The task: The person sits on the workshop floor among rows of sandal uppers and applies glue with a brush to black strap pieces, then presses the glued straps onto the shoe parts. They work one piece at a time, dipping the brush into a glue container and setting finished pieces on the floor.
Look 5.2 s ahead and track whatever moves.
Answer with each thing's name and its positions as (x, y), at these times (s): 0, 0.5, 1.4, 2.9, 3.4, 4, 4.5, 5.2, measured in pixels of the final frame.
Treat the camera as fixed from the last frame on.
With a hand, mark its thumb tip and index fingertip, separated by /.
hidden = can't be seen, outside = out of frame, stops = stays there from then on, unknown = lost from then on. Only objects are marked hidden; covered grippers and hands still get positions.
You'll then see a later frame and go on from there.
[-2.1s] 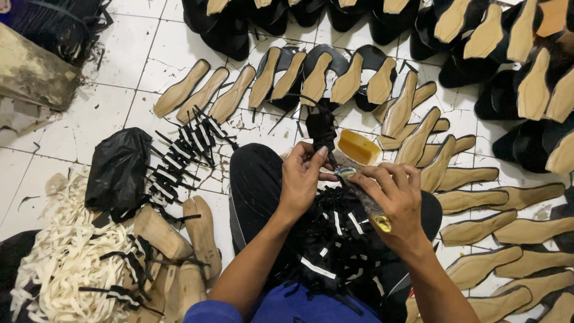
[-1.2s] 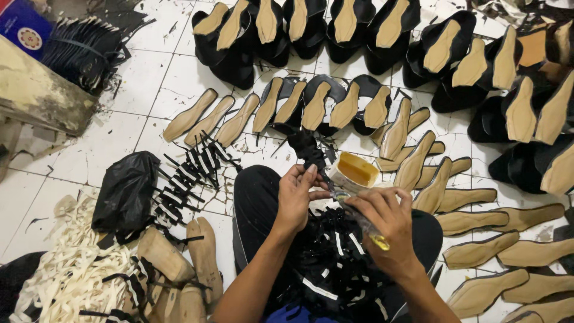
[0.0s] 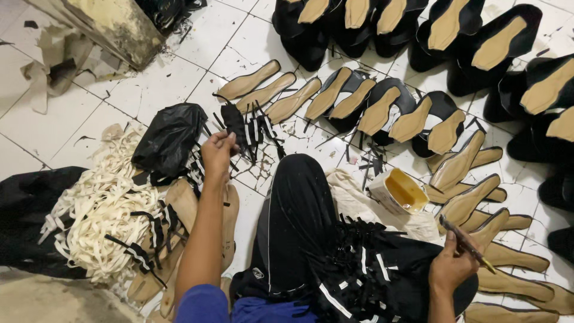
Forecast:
glue brush with yellow-tipped handle: (466, 244) (461, 247) (455, 243) hidden hidden (472, 218) (453, 214) (421, 208)
black ruffled strap piece: (233, 122) (281, 117) stops
black strap piece with white stripe: hidden hidden (368, 231) hidden hidden (378, 207) (403, 181) (382, 179)
left hand: (233, 133)/(231, 132) (277, 129)/(279, 131) (367, 247)/(366, 244) unknown

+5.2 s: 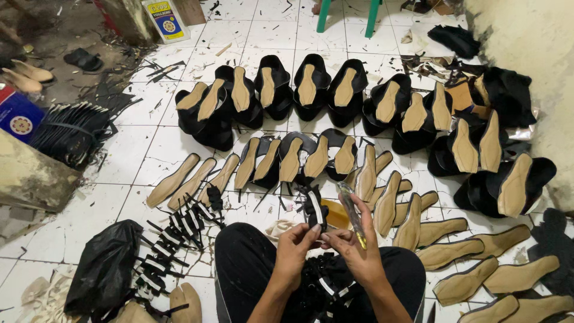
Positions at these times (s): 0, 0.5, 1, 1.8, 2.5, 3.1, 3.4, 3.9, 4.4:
glue brush with yellow-tipped handle: (353, 217) (364, 218) (393, 203) (337, 215) (380, 218) (345, 245) (360, 247) (378, 214) (339, 239)
black strap piece with white stripe: (315, 208) (291, 195) (295, 199) (279, 210) (294, 204) (297, 203) (292, 203) (303, 211) (331, 261)
left hand: (314, 227)/(319, 233) (299, 210)/(305, 214) (299, 216)/(304, 219) (286, 226)/(288, 230) (301, 221)/(302, 225) (303, 221)/(304, 224) (300, 220)/(301, 223) (310, 232)/(313, 234) (329, 266)/(322, 266)
right hand: (328, 236)/(350, 198) (346, 229)/(358, 201) (378, 203)/(373, 203) (334, 215)/(334, 210) (361, 230)/(359, 222) (337, 251)/(332, 240) (346, 252)/(341, 242) (352, 227)/(352, 207) (347, 261)/(329, 220)

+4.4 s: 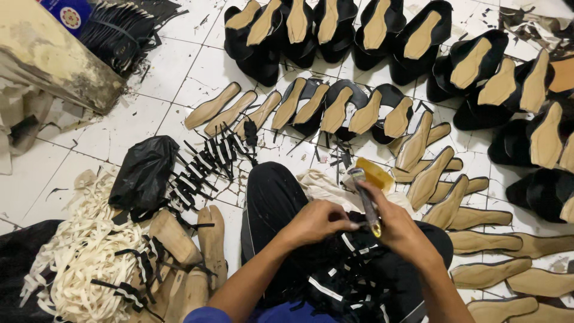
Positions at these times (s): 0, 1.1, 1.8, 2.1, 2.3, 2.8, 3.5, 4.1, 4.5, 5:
glue brush with yellow-tipped handle: (368, 203) (390, 202) (384, 230) (373, 226) (383, 231) (418, 221) (430, 237) (425, 243) (432, 242) (404, 212)
black strap piece with white stripe: (353, 221) (342, 167) (339, 158) (322, 151) (331, 154) (231, 138) (244, 139) stops
black strap piece with white stripe: hidden hidden hidden hidden hidden hidden hidden (343, 241) (343, 234) (362, 194)
left hand: (349, 225)/(341, 223) (344, 193)/(348, 197) (341, 182)/(343, 189) (329, 173)/(332, 182) (332, 176)/(335, 184) (240, 155)/(244, 159) (245, 152)/(243, 145) (338, 231)/(345, 226) (343, 237)/(342, 227) (356, 216)/(356, 206)
right hand: (369, 225)/(362, 182) (354, 211)/(389, 179) (365, 217)/(368, 205) (363, 224)/(362, 211) (364, 220)/(365, 207) (393, 219)/(396, 209) (406, 229)/(410, 221) (404, 235)/(408, 227) (410, 233)/(414, 225) (380, 216)/(402, 192)

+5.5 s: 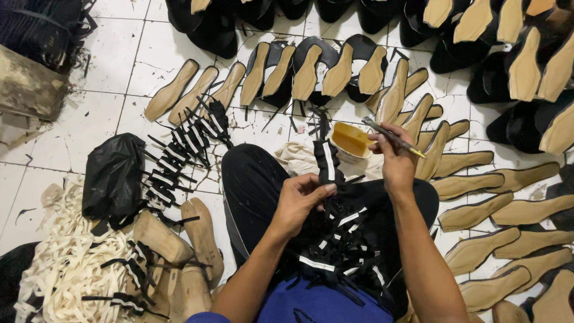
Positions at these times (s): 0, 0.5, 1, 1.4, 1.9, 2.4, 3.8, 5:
glue brush with yellow-tipped handle: (393, 137) (356, 142) (391, 153) (349, 167) (405, 154) (368, 165) (385, 179) (336, 205)
black strap piece with white stripe: (327, 161) (304, 155) (297, 139) (307, 141) (306, 140) (339, 192) (318, 145) (295, 143)
left hand: (332, 188)/(332, 190) (309, 182)/(314, 184) (311, 159)/(314, 164) (319, 159)/(321, 164) (319, 164)/(321, 165) (327, 187)/(325, 197) (321, 163)/(324, 167) (303, 149)/(305, 153)
right hand: (375, 138)/(379, 127) (352, 144)/(352, 135) (371, 165)/(368, 157) (345, 175)/(338, 166) (376, 158)/(374, 144) (358, 195)/(353, 144) (360, 178)/(373, 152) (341, 206)/(330, 191)

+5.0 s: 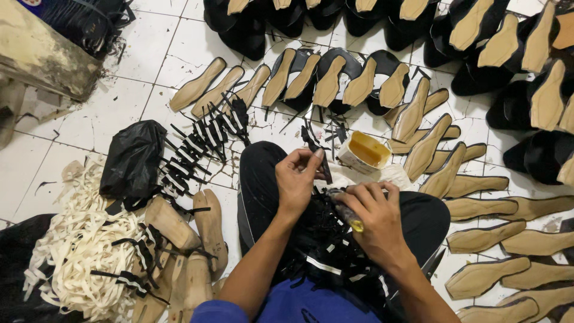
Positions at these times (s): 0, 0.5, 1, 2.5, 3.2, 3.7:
glue brush with yellow-tipped handle: (345, 211) (397, 196) (418, 191) (393, 182) (402, 190) (399, 175)
black strap piece with white stripe: (313, 145) (216, 124) (225, 127) stops
black strap piece with white stripe: hidden hidden hidden (339, 200) (348, 173) (353, 172)
left hand: (318, 153)/(319, 157) (227, 126)/(232, 132) (233, 131)/(232, 123) (342, 204)/(340, 193) (345, 176)/(347, 171) (351, 189)/(352, 179)
right hand: (349, 213)/(340, 196) (378, 191)/(382, 182) (402, 186)/(407, 180) (375, 189)/(387, 168) (371, 191)/(406, 167) (363, 190)/(399, 156)

